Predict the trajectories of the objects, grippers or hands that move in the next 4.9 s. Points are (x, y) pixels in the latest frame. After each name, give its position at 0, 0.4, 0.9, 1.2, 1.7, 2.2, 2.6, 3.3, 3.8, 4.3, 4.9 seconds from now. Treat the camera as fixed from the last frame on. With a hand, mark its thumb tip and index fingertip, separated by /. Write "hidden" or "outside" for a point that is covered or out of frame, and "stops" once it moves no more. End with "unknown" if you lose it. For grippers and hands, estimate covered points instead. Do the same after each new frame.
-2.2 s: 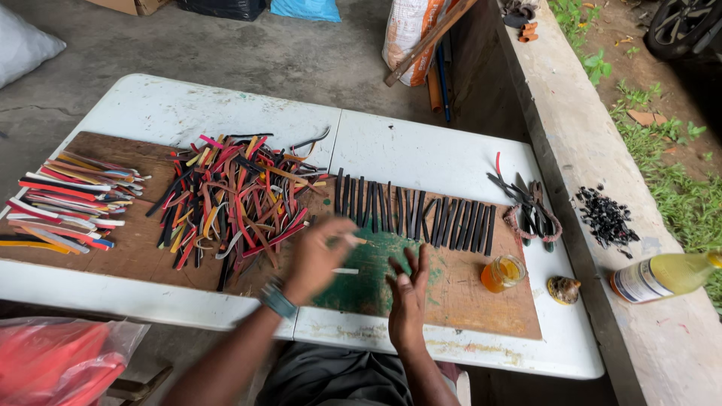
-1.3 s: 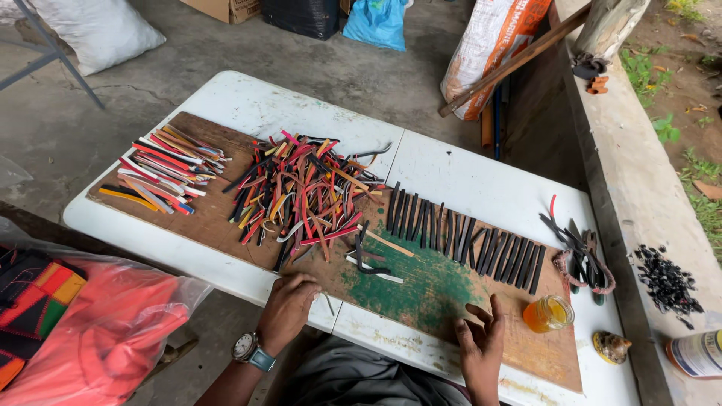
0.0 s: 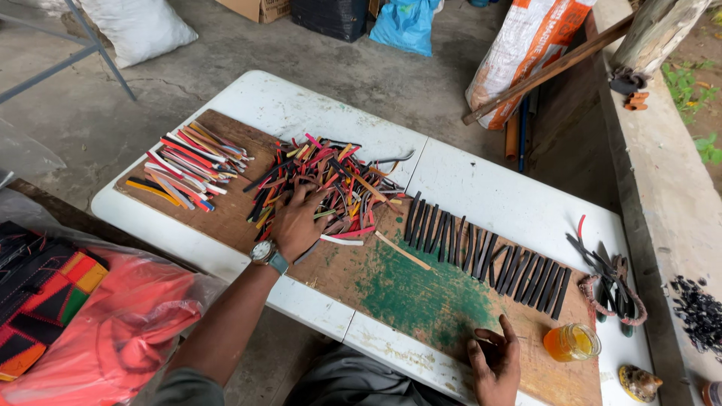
brown leather strip: hidden hidden hidden hidden hidden (417, 289) (416, 307) (413, 310) (417, 324) (440, 347) (444, 349)
white leather strip: (342, 240) (327, 254) stops
left hand: (324, 221)/(322, 195) (317, 238)/(319, 192) (324, 212)/(321, 215) (333, 194)/(324, 190) (319, 180)/(318, 175) (410, 306)/(421, 282) (408, 330)/(419, 308) (409, 321)/(420, 303) (415, 323)/(424, 312) (441, 332)/(453, 316) (445, 336)/(464, 314)
right hand: (474, 346)/(503, 322) (470, 345)/(499, 321) (469, 348)/(495, 322) (467, 350)/(491, 324) (469, 353)/(493, 328) (566, 369)/(589, 345) (547, 354)/(560, 339) (553, 367)/(571, 349) (552, 381)/(572, 358) (492, 399)/(488, 339) (471, 390)/(477, 335)

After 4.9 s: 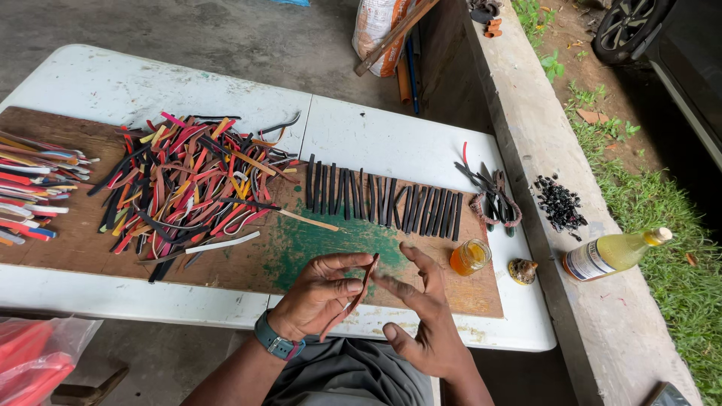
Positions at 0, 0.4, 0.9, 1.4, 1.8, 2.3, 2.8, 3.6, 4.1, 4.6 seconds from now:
brown leather strip: (357, 298) (360, 286) (360, 282) (361, 291) (356, 285) (369, 276) (350, 285) (366, 272) (361, 257) (360, 261)
left hand: (355, 286)/(368, 259) (355, 284)/(367, 257) (353, 275)/(360, 254) (356, 287)/(364, 256) (351, 282)/(360, 249) (360, 285)/(368, 251) (351, 283)/(354, 268) (363, 286)/(368, 250) (359, 286)/(360, 231) (352, 297)/(358, 231)
right hand: (384, 327)/(381, 275) (376, 332)/(375, 282) (375, 344)/(371, 302) (374, 324)/(372, 279) (369, 328)/(370, 286) (380, 328)/(379, 278) (465, 265)/(471, 250) (414, 332)/(375, 266) (377, 344)/(373, 282) (369, 344)/(364, 290)

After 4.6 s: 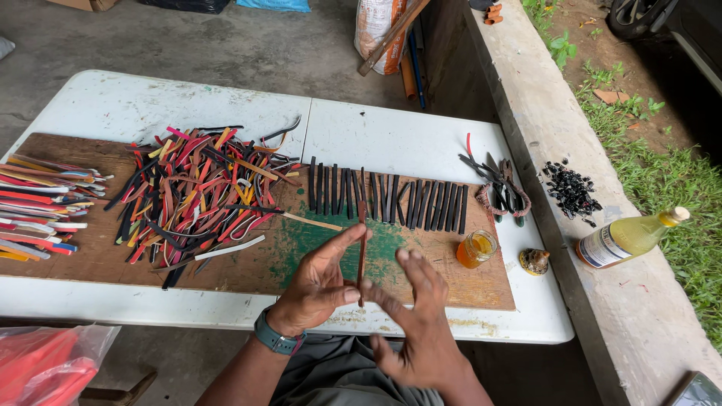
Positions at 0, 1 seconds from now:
brown leather strip: (362, 255) (341, 269)
left hand: (355, 291)/(360, 226) (324, 310)/(348, 239)
right hand: (374, 337)/(366, 284) (362, 294)/(355, 252)

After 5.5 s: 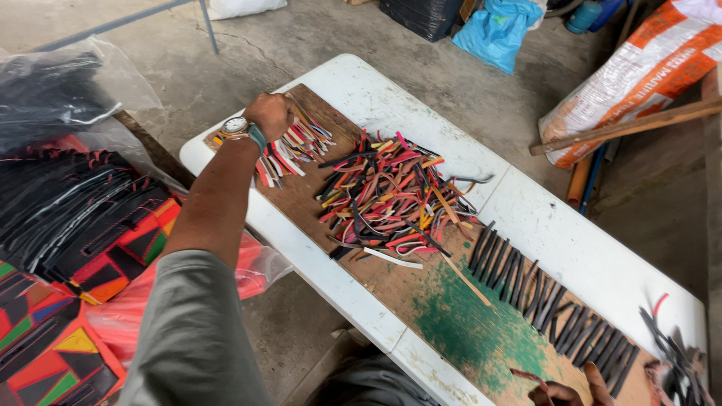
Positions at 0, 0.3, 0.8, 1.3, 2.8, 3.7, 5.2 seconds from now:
brown leather strip: (532, 379) (519, 371) (528, 384) outside (568, 405) stops
left hand: (291, 119)/(290, 118) (344, 168)/(331, 159) (516, 375)/(511, 374) (528, 393)/(522, 383) (499, 365)/(499, 360) (410, 242)/(415, 237) (500, 338)/(515, 315)
right hand: (529, 392)/(566, 369) (514, 383)/(540, 358) (511, 397)/(536, 378) outside outside outside outside/(578, 404)

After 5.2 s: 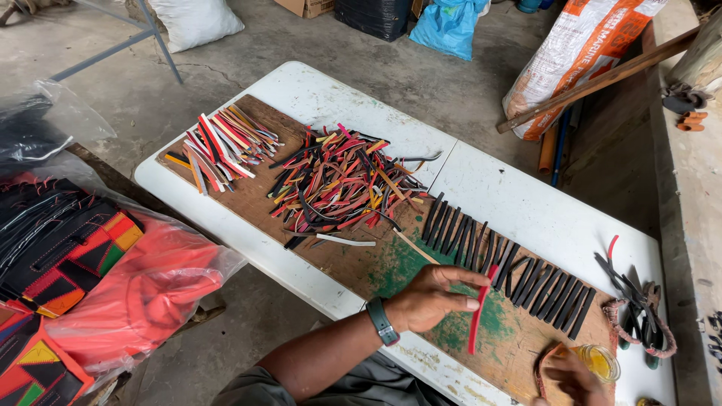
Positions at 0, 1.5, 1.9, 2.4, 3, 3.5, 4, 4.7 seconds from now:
red leather strip: (478, 308) (493, 351) (514, 348) (501, 327) (521, 323) (542, 339) (540, 345) (544, 366)
left hand: (475, 306)/(487, 282) (468, 340)/(492, 316) (483, 348)/(505, 321) (481, 349)/(500, 301) (487, 346)/(509, 296) (491, 356)/(517, 309) (489, 361)/(521, 314) (496, 379)/(523, 330)
right hand: (536, 390)/(573, 366) outside/(477, 380) (480, 402)/(503, 347) (474, 395)/(494, 348) (479, 400)/(498, 359) outside/(503, 360) outside/(504, 371) (560, 386)/(591, 351)

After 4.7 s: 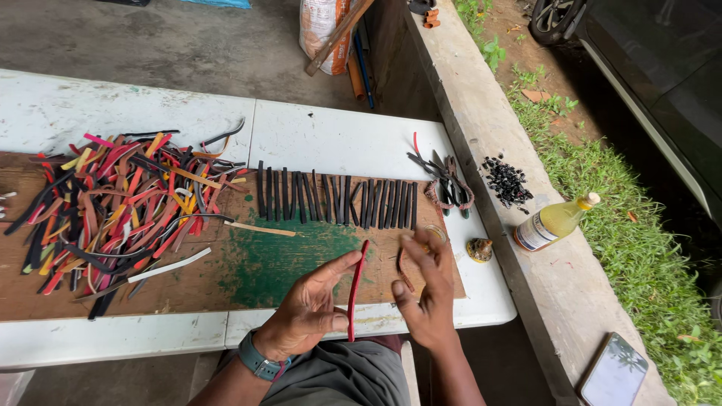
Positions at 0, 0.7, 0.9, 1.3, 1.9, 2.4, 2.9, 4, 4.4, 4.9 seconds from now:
brown leather strip: (399, 264) (399, 264) (399, 264) (399, 264) (399, 264) (399, 264) (405, 254) (417, 253) (413, 261) (414, 251)
red leather strip: (354, 290) (406, 283) (401, 270) (407, 258) stops
left hand: (344, 314)/(356, 253) (382, 274)/(377, 254) (380, 262)/(375, 244) (383, 248)/(378, 233) (386, 249)/(383, 235) (387, 248)/(384, 235) (392, 246)/(385, 236) (378, 249)/(380, 231) (384, 242)/(389, 240) (385, 249)/(397, 254)
right hand: (393, 283)/(403, 241) (386, 318)/(411, 281) (414, 296)/(467, 263) (424, 256)/(462, 220) (431, 250)/(485, 226) (409, 280)/(447, 245) (408, 281)/(439, 251) (417, 280)/(436, 250) (416, 277)/(438, 247) (411, 275)/(441, 249)

